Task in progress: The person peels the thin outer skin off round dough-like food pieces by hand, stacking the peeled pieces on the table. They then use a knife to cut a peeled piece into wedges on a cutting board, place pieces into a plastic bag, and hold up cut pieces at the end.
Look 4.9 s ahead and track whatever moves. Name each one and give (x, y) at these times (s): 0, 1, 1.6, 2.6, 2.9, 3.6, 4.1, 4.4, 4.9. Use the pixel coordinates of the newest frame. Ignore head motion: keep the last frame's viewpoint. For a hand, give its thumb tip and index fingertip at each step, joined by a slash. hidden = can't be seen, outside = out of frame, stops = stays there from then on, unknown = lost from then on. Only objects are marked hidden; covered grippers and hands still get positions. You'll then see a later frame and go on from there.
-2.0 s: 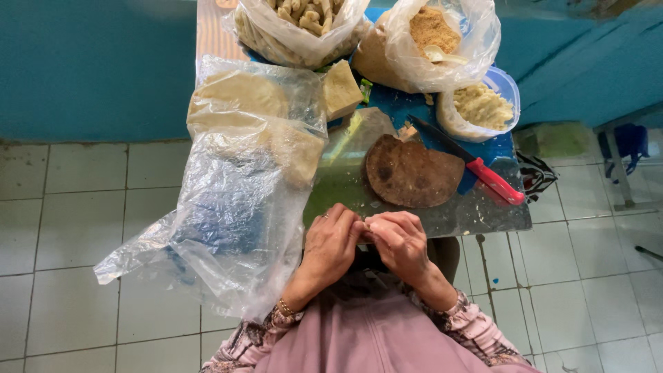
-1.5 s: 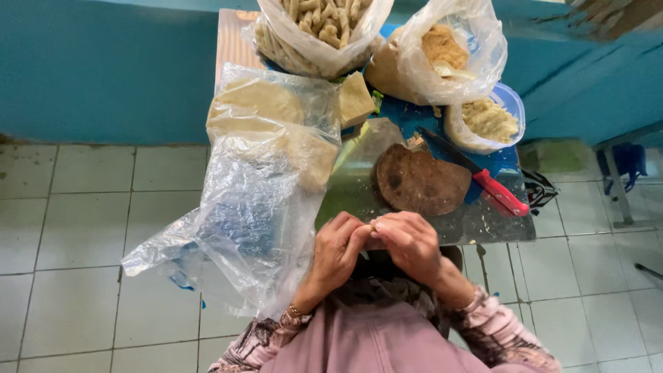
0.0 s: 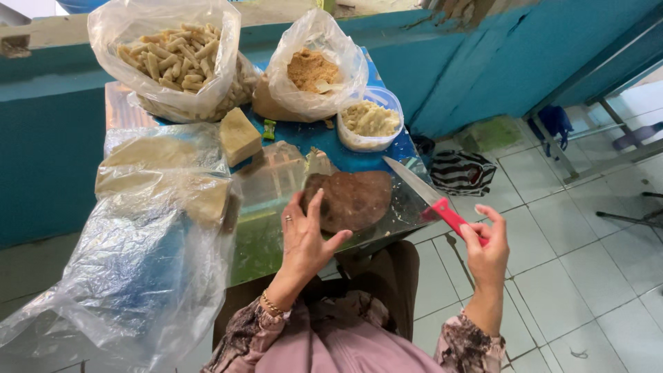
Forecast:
red-handled knife: (439, 205) (411, 165) (418, 164) stops
round wooden cutting board: (349, 200) (373, 200) (389, 179) (395, 181) stops
clear plastic bag with dough sheets: (145, 238) (145, 238) (145, 238) (166, 212) (159, 211) (162, 194) (161, 183) (167, 186) (151, 197)
left hand: (347, 232)/(318, 187) (361, 147)/(367, 128) (360, 183)/(370, 153) (192, 264)/(180, 242) (160, 267)/(158, 252) (162, 251)/(153, 244) (125, 223)/(143, 208) (159, 224)/(138, 232) (238, 135)/(238, 123)
right hand: (461, 222)/(476, 204) (416, 185)/(441, 166) (387, 214)/(414, 194) (305, 225)/(314, 197) (208, 220)/(167, 205) (191, 239)/(174, 190) (177, 233)/(167, 177) (213, 206)/(203, 163) (244, 151)/(234, 124)

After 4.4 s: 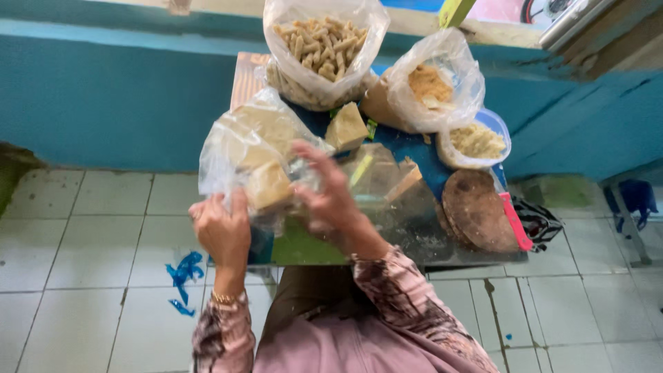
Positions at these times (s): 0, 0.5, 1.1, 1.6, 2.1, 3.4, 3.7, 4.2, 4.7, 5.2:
clear plastic bag with dough sheets: (257, 155) (244, 161) (244, 161) (244, 161) (244, 161) (252, 161) stops
stack of cut dough wedges: (346, 127) (345, 133) (344, 138) (347, 140) (341, 139) (328, 140) (336, 139) (355, 141) (378, 250) (370, 255)
left hand: (240, 187)/(219, 189) (339, 126)/(340, 116) (348, 127)/(340, 116) (355, 126)/(338, 123) (333, 141)/(335, 136) (313, 143)/(313, 126) (341, 178)/(333, 162) (355, 152)/(351, 140) (372, 276)/(357, 239) (354, 272)/(348, 253)
right hand: (296, 184)/(302, 143) (331, 142)/(334, 115) (364, 139)/(371, 118) (354, 139)/(367, 114) (351, 135)/(357, 110) (341, 163)/(336, 117) (343, 158)/(345, 114) (375, 158)/(382, 118) (386, 272)/(416, 248) (372, 287)/(409, 249)

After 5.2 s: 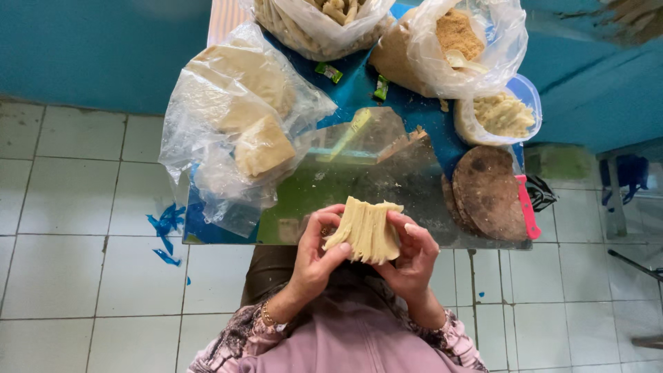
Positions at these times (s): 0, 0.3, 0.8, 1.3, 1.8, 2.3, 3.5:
stack of cut dough wedges: (366, 230) (368, 244) (380, 246) (376, 240) (378, 238) (382, 236) (378, 232)
left hand: (347, 247)/(342, 225) (350, 250)/(342, 224) (362, 264)/(358, 231) (346, 246)/(340, 219) (330, 232)/(340, 220) (346, 248)/(344, 221) (347, 246)/(334, 213)
right hand: (365, 262)/(409, 228) (354, 286)/(401, 268) (362, 293)/(418, 275) (404, 257)/(429, 226) (436, 236)/(421, 211) (441, 231)/(426, 210) (430, 237)/(452, 210)

